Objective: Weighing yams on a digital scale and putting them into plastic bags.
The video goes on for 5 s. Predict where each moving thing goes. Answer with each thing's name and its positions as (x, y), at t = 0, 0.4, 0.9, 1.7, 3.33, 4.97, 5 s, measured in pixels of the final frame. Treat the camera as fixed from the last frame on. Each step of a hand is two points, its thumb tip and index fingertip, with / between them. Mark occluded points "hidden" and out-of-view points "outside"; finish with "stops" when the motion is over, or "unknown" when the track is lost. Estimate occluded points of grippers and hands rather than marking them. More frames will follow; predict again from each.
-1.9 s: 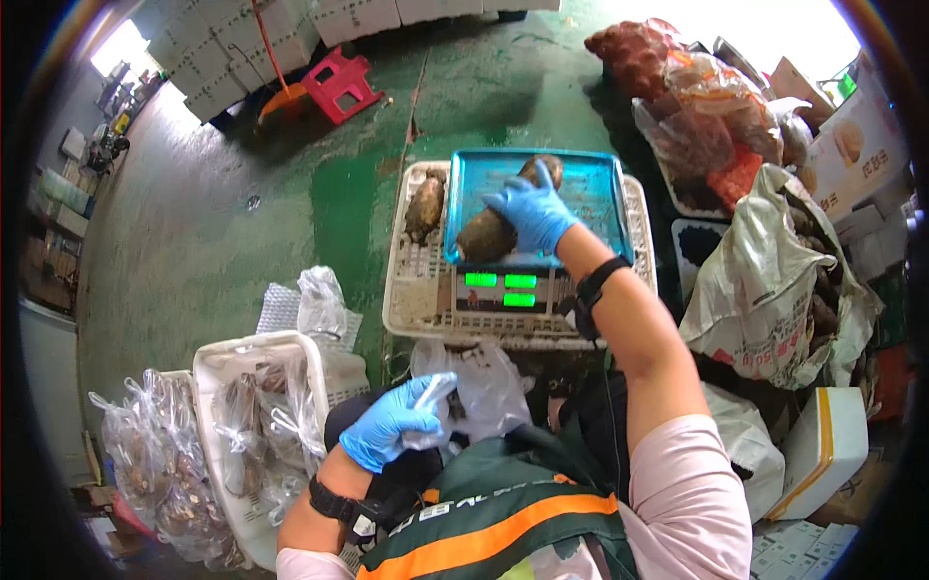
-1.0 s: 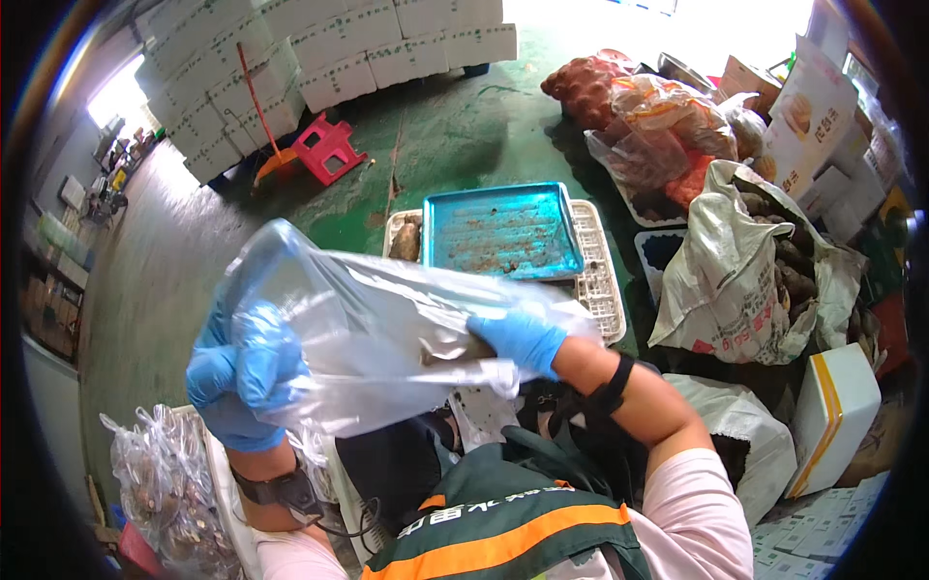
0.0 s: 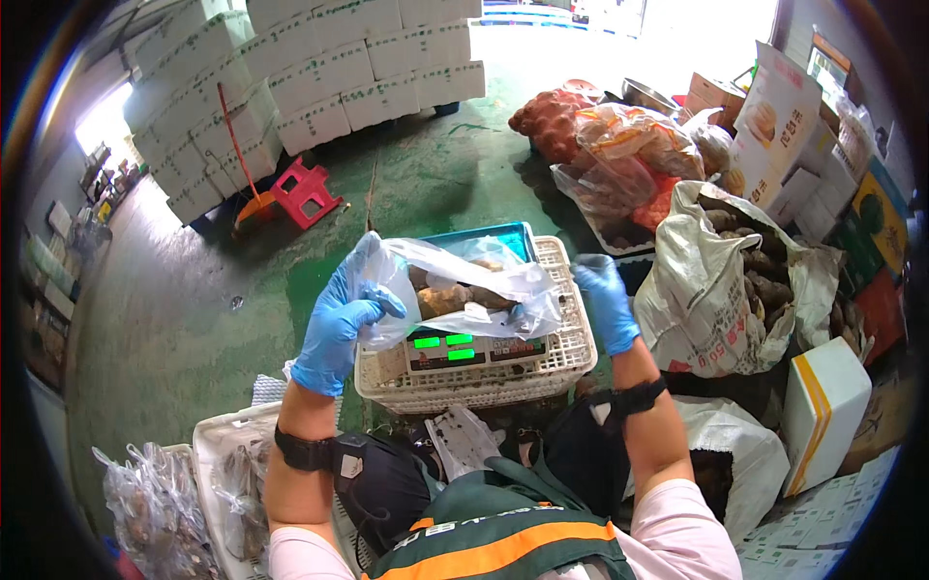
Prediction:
two-segment brown yam: (462, 297) (459, 297) (455, 278) (473, 273) hidden hidden hidden
clear plastic bag: (457, 287) (457, 282) (473, 259) (469, 273) (461, 277) hidden hidden
left hand: (367, 319)/(370, 246) (398, 304)/(390, 247) (499, 273)/(504, 255) (464, 290)/(494, 283) (474, 268)/(468, 263) (412, 375)/(413, 353) (416, 380)/(415, 357)
right hand: (561, 283)/(567, 262) (551, 307)/(542, 300) (497, 329)/(484, 333) (495, 360)/(499, 358) (557, 292)/(546, 246) (653, 435)/(662, 429) (654, 437)/(663, 431)

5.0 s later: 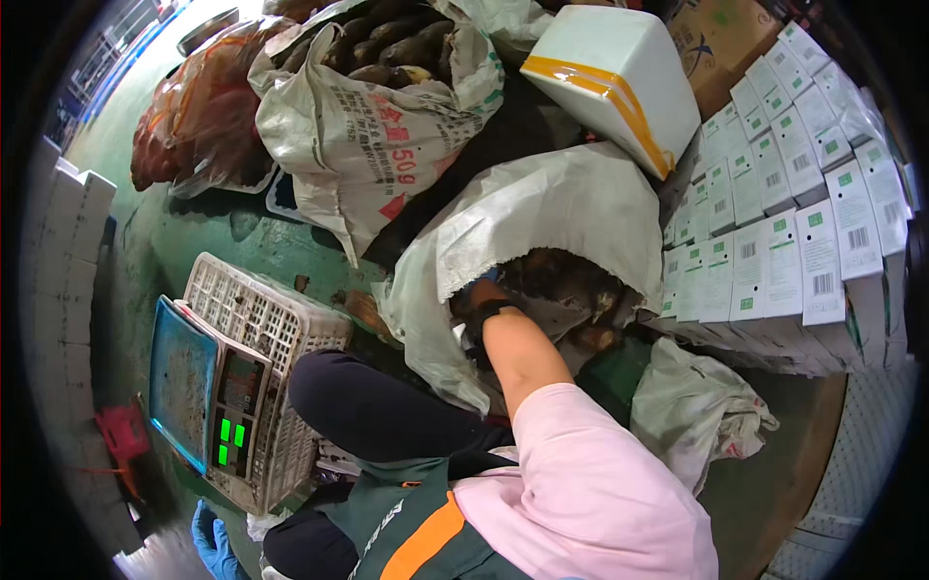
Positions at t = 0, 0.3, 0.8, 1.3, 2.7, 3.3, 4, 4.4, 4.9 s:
small brown yam: (185, 457) (185, 457) (185, 457) (185, 457) (185, 457) (185, 457) (180, 447) (165, 461) (167, 419)
thick two-segment yam: hidden (540, 340) (321, 285) (124, 387) (176, 407) stops
long segmented yam: hidden hidden hidden hidden (545, 387) (580, 351) (636, 317) (637, 292) (647, 243)
left hand: (215, 522)/(203, 505) (211, 487)/(197, 466) (320, 455)/(296, 363) (157, 422)/(145, 416) (190, 449)/(175, 442) (199, 502)/(193, 501) (202, 446)/(185, 449) (175, 462)/(177, 453) (167, 430)/(153, 421)
right hand: (466, 264)/(469, 250) (534, 330)/(531, 308) (397, 416)/(379, 322) (509, 315)/(508, 310) (544, 373)/(544, 361) (575, 314)/(560, 318) (670, 355)/(668, 355) (709, 322)/(712, 311) (773, 156)/(759, 139)

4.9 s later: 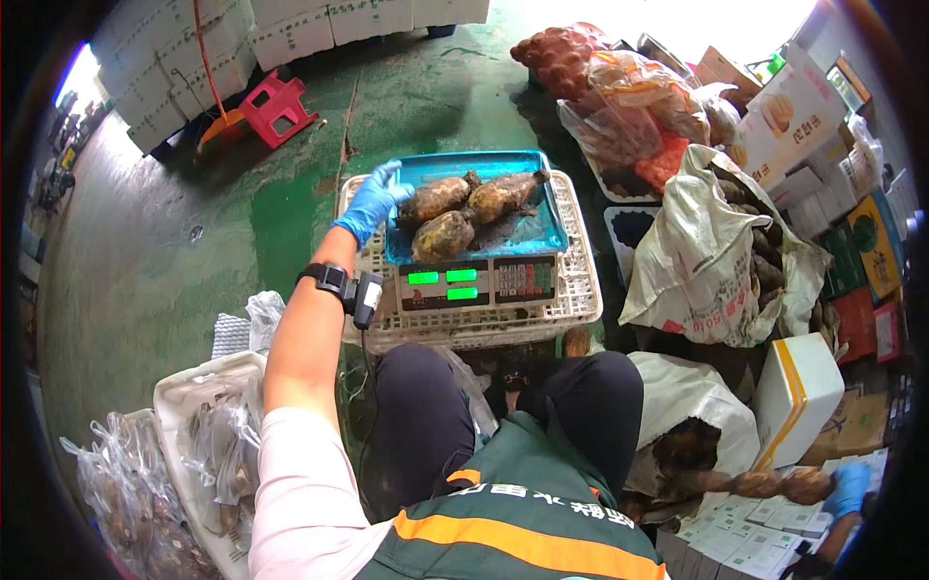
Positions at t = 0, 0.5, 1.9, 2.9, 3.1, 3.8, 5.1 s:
small brown yam: (437, 197) (437, 197) (437, 197) (437, 197) (437, 197) (437, 197) (350, 216)
long segmented yam: (755, 484) (876, 331) (447, 164) (285, 262) (272, 270) (312, 268) (597, 175)
small two-segment yam: hidden hidden (667, 228) (521, 214) stops
oval yellowish yam segment: hidden hidden (574, 166) (367, 237) (354, 256) (400, 326) (588, 276)
left hand: (410, 189)/(401, 165) (563, 203)/(583, 219) (390, 142)/(398, 134) (242, 261)/(254, 252) (229, 263)/(240, 257) (287, 233)/(292, 223) (361, 214)/(331, 215)

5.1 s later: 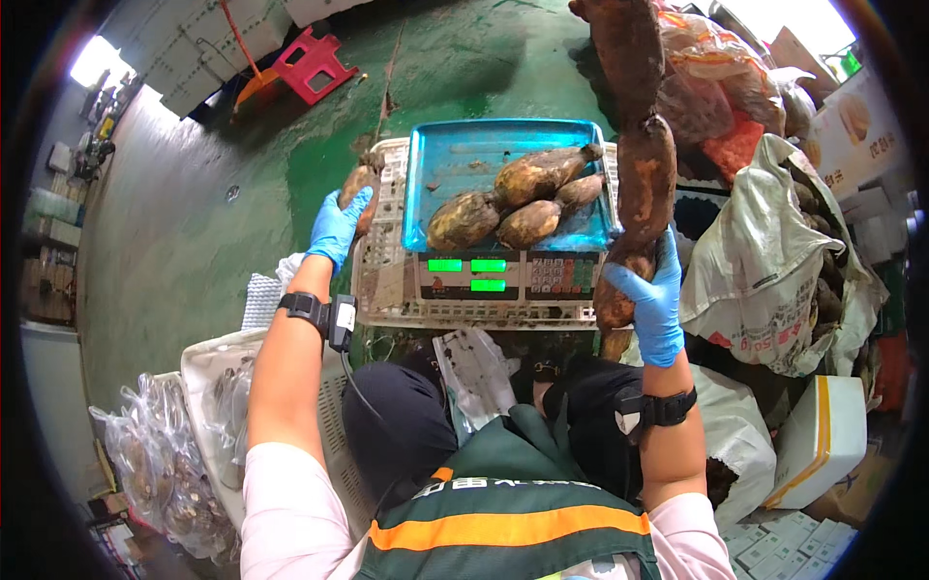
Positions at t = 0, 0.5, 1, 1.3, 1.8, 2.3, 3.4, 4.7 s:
small brown yam: (359, 196) (376, 232) (371, 237) stops
long segmented yam: (644, 167) (627, 162) (429, 215) (395, 228) (318, 221) (261, 233) (691, 220) (641, 290)
oval yellowish yam segment: (620, 293) (611, 292) (523, 306) (493, 314) (422, 292) (449, 176) (466, 174) (466, 174)
left hand: (369, 194)/(342, 193) (369, 223)/(339, 210) (432, 196)/(455, 176) (377, 201)/(416, 186) (295, 193)/(339, 180) (259, 215)/(286, 213) (353, 198)/(368, 190) (356, 260)/(351, 242)
right hand: (612, 270)/(638, 217) (599, 271)/(635, 217) (509, 326)/(534, 236) (486, 340)/(490, 267) (437, 318)/(412, 244) (458, 190)/(431, 159) (680, 291)/(689, 250) (480, 388)/(512, 353)

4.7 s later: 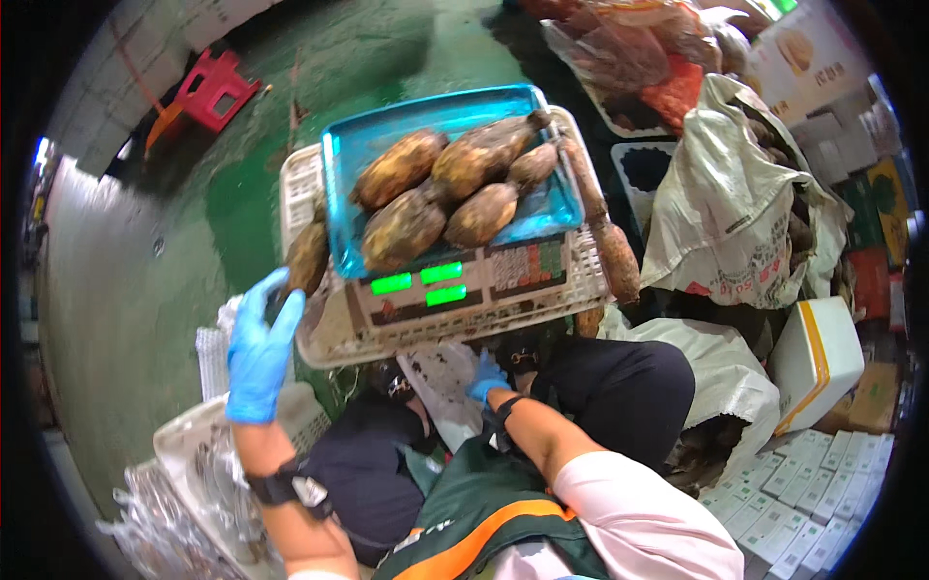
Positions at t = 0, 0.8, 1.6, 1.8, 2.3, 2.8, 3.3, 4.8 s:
clear plastic bag: (450, 384) (451, 388) (535, 400) (589, 373) (525, 437) (520, 414) (481, 425) (423, 430)
left hand: (290, 301)/(280, 279) (330, 316)/(327, 291) (403, 418)/(409, 361) (397, 410)/(392, 389) (473, 473)/(483, 439) (487, 454)/(494, 441) (475, 441)/(477, 430) (339, 414)/(352, 413)
right hand: (461, 391)/(485, 347) (464, 403)/(474, 395) (706, 346)/(704, 332) (683, 341)/(690, 346) (588, 431)/(587, 434) (592, 410)/(592, 384) (482, 415)/(474, 417) (469, 193)/(438, 145)

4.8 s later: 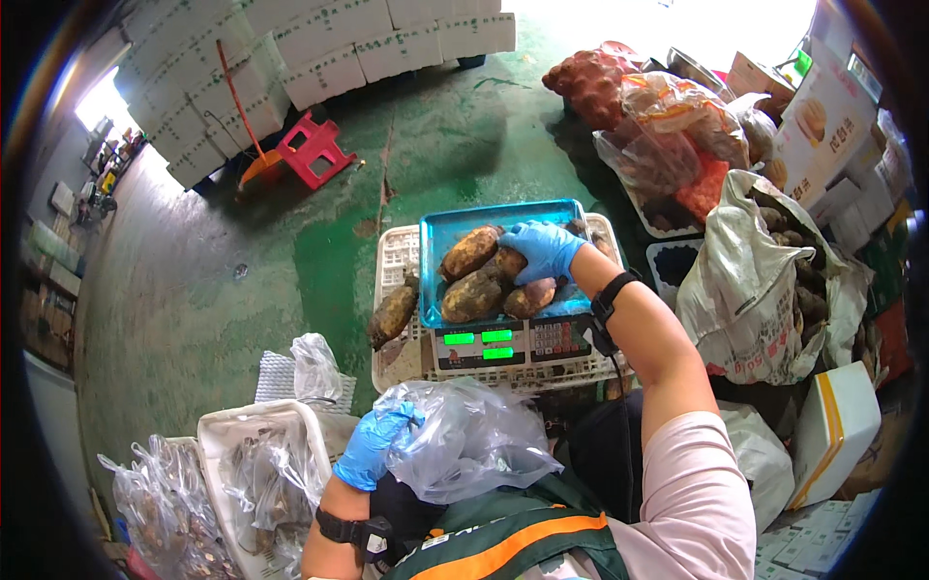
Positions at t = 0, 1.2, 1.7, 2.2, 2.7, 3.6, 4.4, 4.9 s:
thick two-segment yam: (501, 273) (483, 430) (473, 465) (471, 459) (468, 452) (591, 307) (577, 286) hidden
small two-segment yam: (531, 296) (531, 296) (535, 290) (456, 301) (571, 433) (576, 358) hidden hidden
oval yellowish yam segment: (470, 251) (470, 251) (470, 251) (455, 262) (501, 379) (624, 291) (592, 291) hidden
clear plastic bag: (464, 435) (484, 456) (477, 443) (459, 427) (446, 453) (518, 260) (574, 272) (562, 270)
left hand: (406, 412)/(415, 415) (355, 443)/(390, 438) (419, 461)/(446, 446) (368, 461)/(398, 445) (381, 431)/(432, 380) (236, 79)/(310, 26) (484, 196)/(515, 178) (585, 275)/(590, 280)
right hand: (520, 280)/(501, 243) (507, 423)/(487, 409) (549, 297)/(536, 276) (485, 290)/(477, 280) (537, 411)/(502, 376) (643, 200)/(647, 148) (659, 245)/(643, 239) (618, 233)/(598, 255)

